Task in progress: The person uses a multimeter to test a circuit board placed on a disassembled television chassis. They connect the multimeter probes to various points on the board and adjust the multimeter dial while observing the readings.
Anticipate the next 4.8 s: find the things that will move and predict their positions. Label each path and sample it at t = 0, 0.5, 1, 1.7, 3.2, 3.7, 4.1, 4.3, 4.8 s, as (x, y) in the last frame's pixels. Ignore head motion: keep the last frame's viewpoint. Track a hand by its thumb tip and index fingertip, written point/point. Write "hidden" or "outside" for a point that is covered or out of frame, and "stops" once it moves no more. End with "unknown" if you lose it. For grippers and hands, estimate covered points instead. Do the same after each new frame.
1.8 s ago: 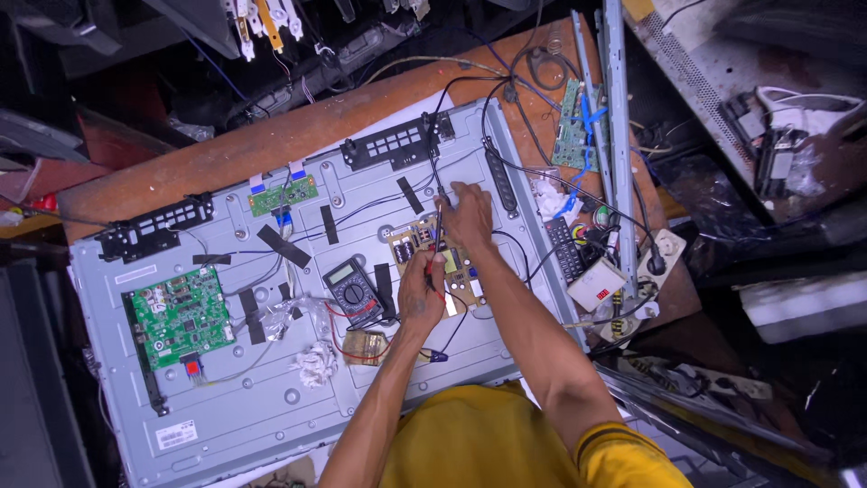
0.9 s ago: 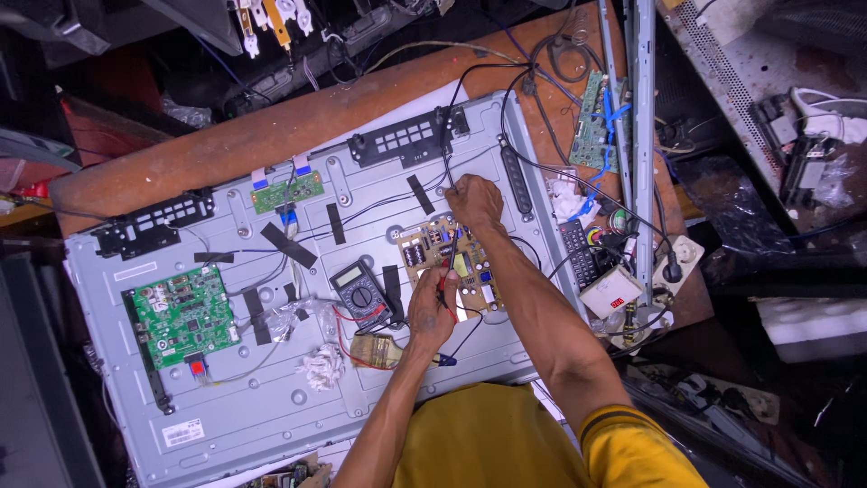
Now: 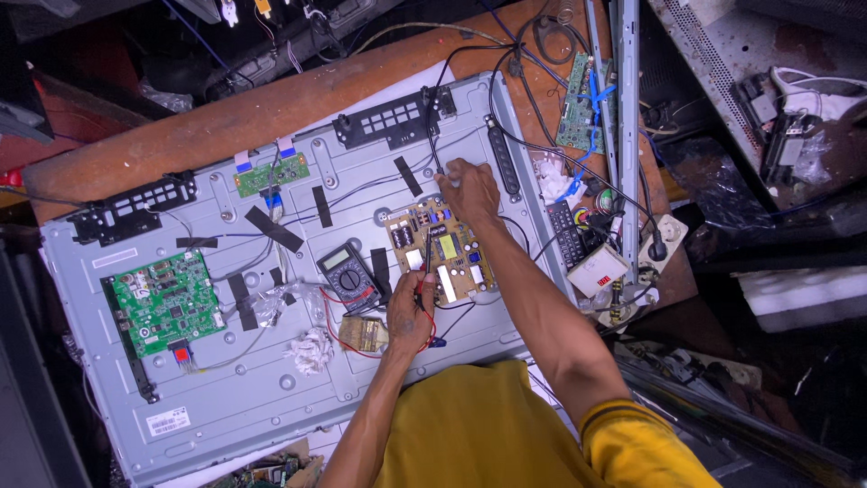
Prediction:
black digital multimeter: (348, 278) (348, 278) (348, 278) (348, 278) (362, 273) (360, 273) (362, 272) (361, 271) (369, 274)
red multimeter probe: (425, 268) (454, 317) (461, 320) (443, 323) (343, 305) (356, 306) (357, 305) (358, 301) (368, 310)
black multimeter probe: (428, 251) (470, 288) (505, 311) (504, 281) (385, 299) (379, 294) (377, 283) (378, 280) (408, 311)
left hand: (430, 277)/(432, 284) (470, 309)/(462, 315) (471, 320)/(474, 314) (449, 322)/(447, 315) (384, 324)/(355, 302) (400, 327)/(371, 302) (399, 325)/(371, 301) (399, 325)/(371, 300) (400, 332)/(381, 311)
right hand: (437, 179)/(448, 170) (471, 306)/(460, 292) (493, 299)/(488, 289) (487, 281)/(480, 278) (374, 293)/(370, 286) (373, 290)/(369, 279) (377, 287)/(365, 280) (379, 284)/(366, 279) (399, 310)/(393, 297)

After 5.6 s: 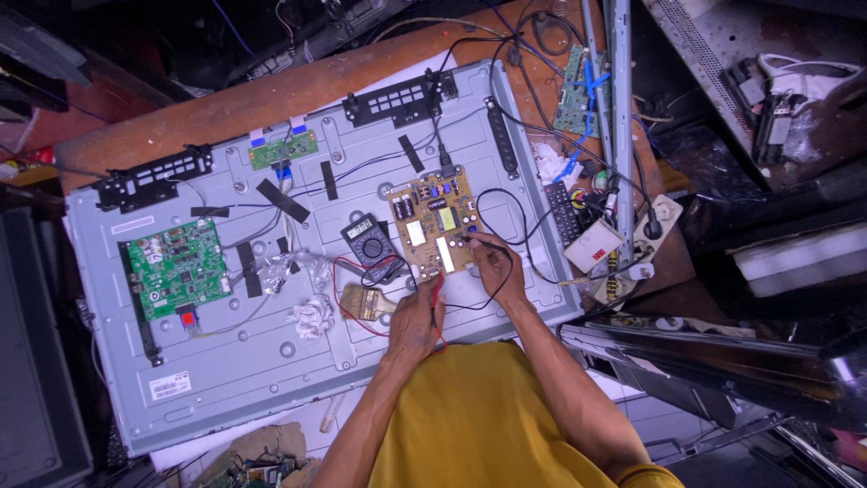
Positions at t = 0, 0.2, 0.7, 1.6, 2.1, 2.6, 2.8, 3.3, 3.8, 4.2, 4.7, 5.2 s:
red multimeter probe: (436, 291) (433, 294) (436, 303) (442, 296) (443, 292) (446, 278) (448, 285) (418, 324) (408, 313) (407, 302) (410, 310) (439, 287)
black multimeter probe: (488, 244) (497, 244) (499, 249) (513, 245) (511, 245) (517, 247) (515, 250) (494, 249) (463, 263) (443, 299) (432, 305) (411, 302)
left hand: (441, 300)/(439, 281) (437, 300)/(436, 284) (439, 310)/(442, 293) (443, 301)/(447, 284) (444, 297)/(446, 282) (452, 307)/(450, 283) (446, 312)/(451, 287) (417, 313)/(414, 296) (410, 304)/(412, 293) (414, 294)/(415, 282) (422, 300)/(425, 297) (414, 321)/(406, 270)
right hand: (474, 245)/(468, 239) (489, 243)/(480, 239) (488, 247)/(479, 245) (516, 244)/(504, 239) (513, 243)/(501, 238) (510, 250)/(505, 244) (509, 252)/(506, 246) (483, 253)/(479, 245) (452, 267)/(448, 261) (430, 299)/(421, 292) (431, 304)/(410, 287) (432, 290)/(425, 283)

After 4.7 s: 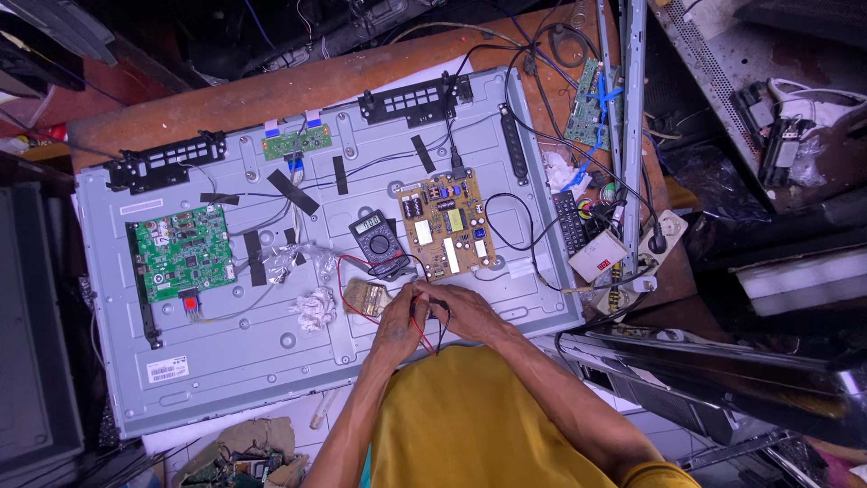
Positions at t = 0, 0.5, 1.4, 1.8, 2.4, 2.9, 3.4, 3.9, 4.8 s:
red multimeter probe: (413, 306) (444, 285) (461, 283) (465, 278) (462, 270) (451, 268) (449, 269) (448, 268) (449, 255)
black multimeter probe: (436, 302) (414, 299) (401, 308) (410, 305) (412, 300) (416, 295) stops
left hand: (426, 297)/(429, 295) (417, 318)/(412, 266) (407, 295)/(415, 283) (416, 302)/(416, 293) (416, 297)/(416, 290) (420, 293)/(413, 292) stops
right hand: (435, 301)/(415, 283) (436, 288)/(430, 280) (458, 283)/(453, 282) (462, 274)/(456, 271) (459, 270)/(452, 264) (446, 268)/(441, 262) (441, 269)/(435, 261) (441, 268)/(435, 262) (440, 257)/(439, 251)

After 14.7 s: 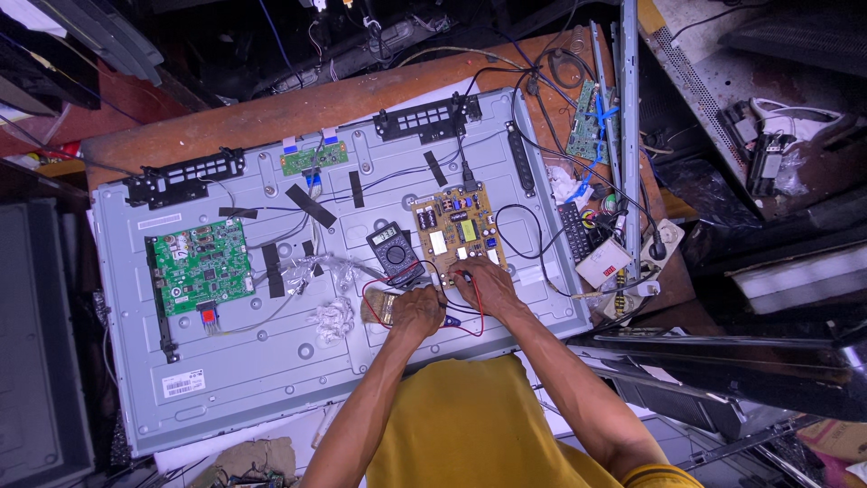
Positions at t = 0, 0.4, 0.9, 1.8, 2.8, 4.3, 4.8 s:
red multimeter probe: (465, 274) (464, 274) (467, 271) (481, 275) (465, 275) (465, 276) (514, 251)
right hand: (456, 276)/(452, 274) (458, 278)/(452, 275) (458, 274)/(453, 268) (466, 276)/(462, 267) (453, 277)/(451, 272) (454, 277)/(452, 271) (506, 253)/(500, 247)

